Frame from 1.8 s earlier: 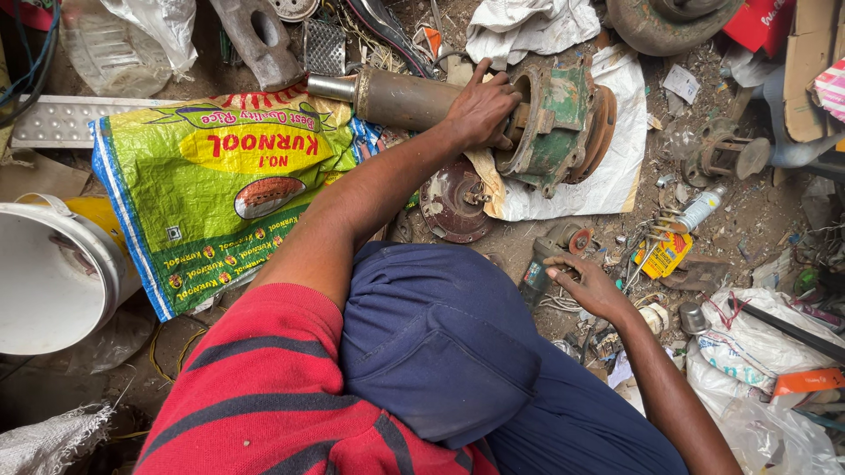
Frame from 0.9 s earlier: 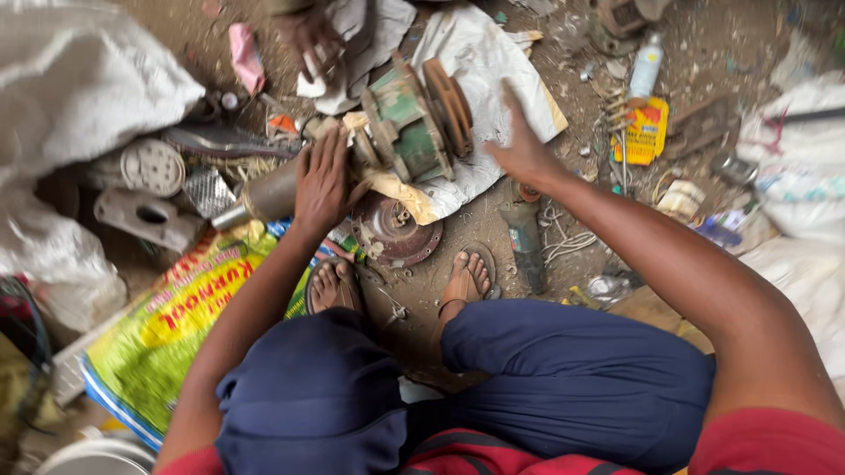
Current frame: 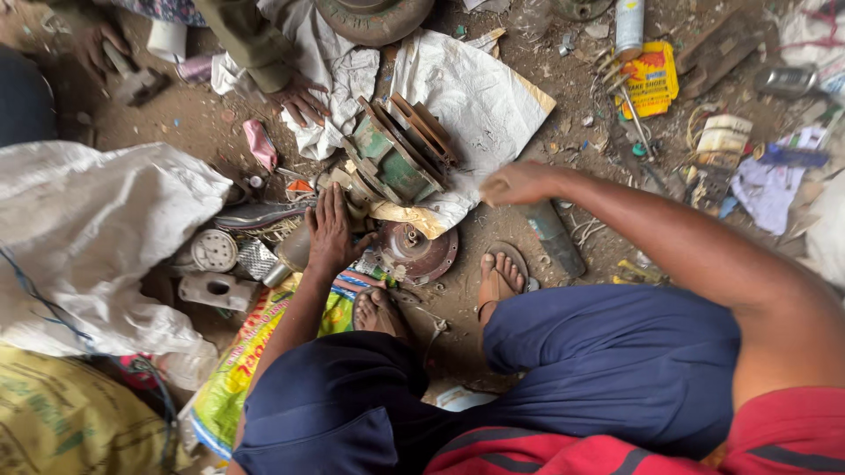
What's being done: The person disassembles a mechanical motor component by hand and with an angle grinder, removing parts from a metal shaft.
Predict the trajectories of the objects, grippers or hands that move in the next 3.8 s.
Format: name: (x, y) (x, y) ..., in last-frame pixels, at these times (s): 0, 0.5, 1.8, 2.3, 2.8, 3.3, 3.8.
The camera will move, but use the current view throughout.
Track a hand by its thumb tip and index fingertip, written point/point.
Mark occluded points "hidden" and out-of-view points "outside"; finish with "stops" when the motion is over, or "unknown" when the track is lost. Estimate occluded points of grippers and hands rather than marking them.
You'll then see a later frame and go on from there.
green pump assembly with metal shaft and rusty impeller: (359, 178) (382, 183) (378, 180) (376, 185) (376, 188) (380, 172) (379, 167)
left hand: (375, 236)/(334, 183) (327, 257)/(318, 217) (302, 265)/(296, 242) (302, 282)/(292, 261) (297, 282)/(283, 262) (302, 266)/(287, 247) (311, 245)/(301, 220)
right hand: (488, 201)/(495, 191) (525, 196)/(516, 178) (458, 148)/(449, 141) (458, 146)/(450, 131) (456, 152)/(453, 134) (496, 271)/(499, 253) (495, 275)/(491, 263)

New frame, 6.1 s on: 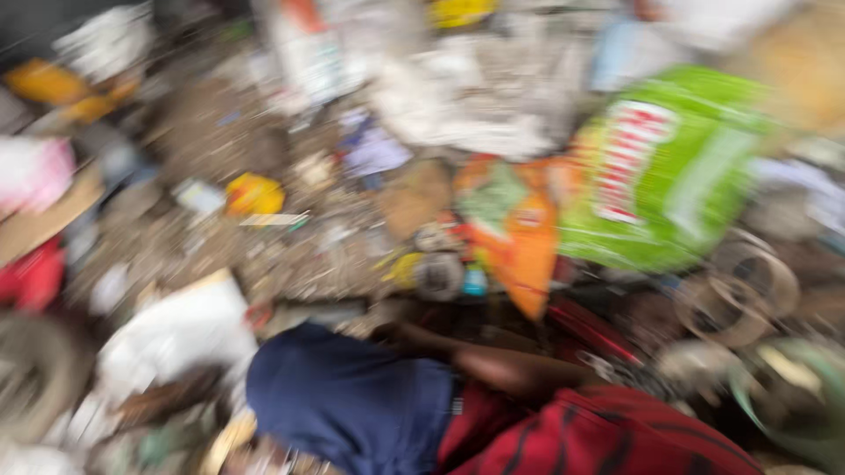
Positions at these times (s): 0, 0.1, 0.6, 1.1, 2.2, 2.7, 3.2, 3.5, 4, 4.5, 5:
green pump assembly with metal shaft and rusty impeller: (172, 429) (147, 465) outside outside outside stops
angle grinder: (310, 314) (310, 314) (316, 341) (320, 347) (249, 363) (257, 386) (260, 388) (262, 392) (255, 390) (254, 394) (233, 382)
small red grinder disc: (257, 317) (257, 317) (271, 337) (277, 340) (194, 341) (208, 360) (219, 364) (216, 371) (212, 369) (194, 378) (167, 365)
left hand: (240, 462)/(222, 440) outside outside outside (218, 383)/(158, 409) (235, 400)/(180, 430) (240, 398)/(194, 418) (241, 401)/(197, 415) (239, 395)/(202, 409) (218, 398)/(189, 410) (189, 392)/(156, 399)
right hand: (374, 350)/(365, 343) (372, 358)/(363, 352) (321, 357)/(313, 324) (325, 366)/(323, 341) (279, 389)/(255, 368) (210, 393)/(212, 355) (229, 398)/(214, 369) (231, 402)/(191, 382) (227, 403)/(191, 383) outside outside

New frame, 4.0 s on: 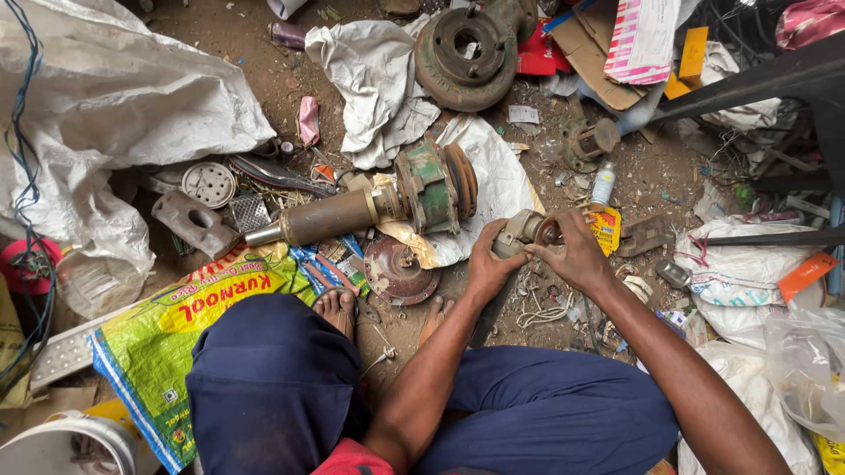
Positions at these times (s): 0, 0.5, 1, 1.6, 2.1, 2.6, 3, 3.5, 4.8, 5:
angle grinder: (506, 257) (501, 254) (523, 242) (555, 261) (555, 259) (549, 246) (548, 237) (545, 241) (529, 234) (532, 234)
small red grinder disc: (547, 231) (530, 213) (554, 197) (575, 196) (579, 198) (585, 188) (584, 183) (581, 186) (552, 172) (556, 174)
left hand: (530, 258)/(510, 223) (524, 239)/(505, 211) (547, 223)/(531, 193) (573, 232)/(554, 193) (577, 234)/(559, 197) (573, 225)/(558, 188) (573, 219)/(554, 180) (572, 220)/(551, 183) (554, 205)/(532, 175) (558, 205)/(535, 173)
right hand: (529, 250)/(547, 220) outside (679, 152)/(669, 127) (584, 233)/(616, 175) (583, 223)/(614, 179) (573, 216)/(608, 172) (574, 210)/(609, 171) (573, 212)/(607, 173) (586, 24)/outside outside

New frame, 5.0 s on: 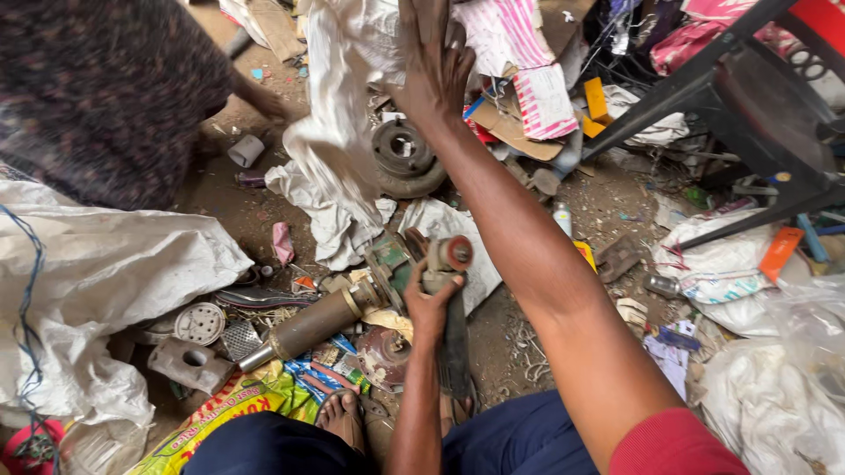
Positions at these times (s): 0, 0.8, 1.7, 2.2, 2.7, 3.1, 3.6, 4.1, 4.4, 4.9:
angle grinder: (449, 310) (463, 326) (497, 377) (516, 377) (515, 408) (514, 383) (514, 404) (512, 415) (511, 416) (512, 403)
white frayed rag: (343, 112) (526, 310) (526, 335) (560, 352) (545, 352) (558, 360) (548, 361) (537, 358) (517, 355) (556, 341)
left hand: (460, 279)/(436, 257) (487, 313)/(456, 283) (518, 350)/(501, 317) (536, 378)/(522, 325) (536, 373)/(519, 336) (526, 393)/(511, 339) (532, 390)/(515, 340) (531, 378)/(509, 342) (530, 370)/(510, 338) (526, 368)/(510, 334)
right hand: (386, 86)/outside (524, 287)/(528, 263) (547, 302)/(542, 307) (548, 325)/(547, 330) (549, 319)/(549, 320) (547, 322)/(540, 332) (543, 328)/(541, 338) (542, 324)/(545, 327) (527, 319)/(532, 314) (613, 294)/(620, 311)

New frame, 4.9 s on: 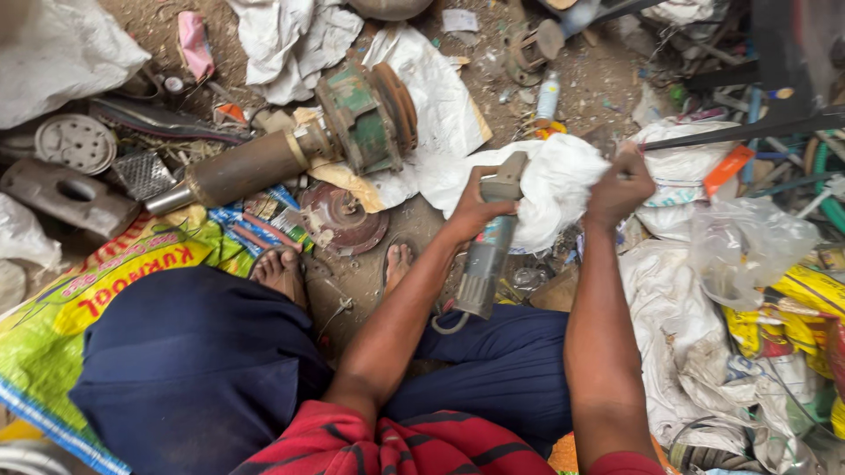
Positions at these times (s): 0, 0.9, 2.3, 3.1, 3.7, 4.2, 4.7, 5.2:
angle grinder: (488, 240) (498, 250) (458, 250) (459, 256) (463, 261) (445, 261) (455, 260) (459, 262)
white frayed rag: (548, 187) (606, 254) (606, 254) (533, 259) (512, 271) (501, 287) (503, 293) (516, 280)
left hand: (515, 209)/(502, 173) (530, 189)/(534, 169) (483, 215)/(463, 193) (484, 239)/(469, 221) (489, 262)/(480, 226) (473, 258)/(463, 217) (473, 265)/(459, 227) (484, 266)/(473, 226)
right hand: (632, 147)/(626, 168) (542, 189)/(566, 178) (489, 207)/(493, 201) (512, 253)/(519, 256) (498, 247)/(484, 248) (480, 236)/(466, 242) (480, 244)/(469, 259) (501, 243)/(499, 240)

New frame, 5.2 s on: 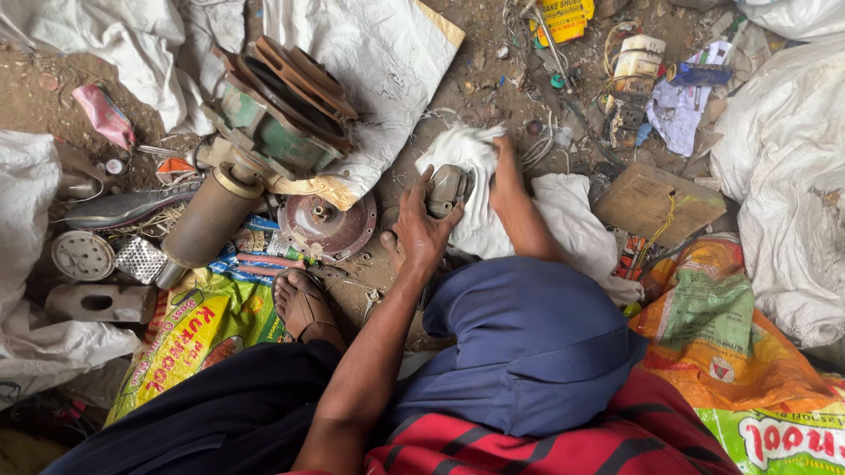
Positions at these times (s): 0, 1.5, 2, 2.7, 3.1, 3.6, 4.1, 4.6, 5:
angle grinder: (442, 205) (435, 207) (428, 234) (428, 229) (427, 232) (427, 246) (437, 212) (397, 155) (388, 168)
white frayed rag: (508, 205) (495, 224) (503, 226) (506, 226) (505, 227) (512, 228) (502, 228) (524, 180) (524, 180)
left hand: (462, 208)/(429, 168) (448, 215)/(421, 169) (453, 221)/(421, 174) (449, 218)/(428, 173) (447, 220)/(428, 173) (447, 219)/(423, 181) (449, 229)/(430, 185) (400, 158)/(376, 122) (384, 147)/(406, 107)
right hand: (488, 144)/(486, 139) (463, 152)/(466, 162) (453, 175)/(460, 172) (460, 161)/(465, 173) (458, 164)/(460, 179) (455, 175)/(461, 178) (460, 160)/(451, 174) (423, 75)/(423, 56) (419, 81)/(431, 97)

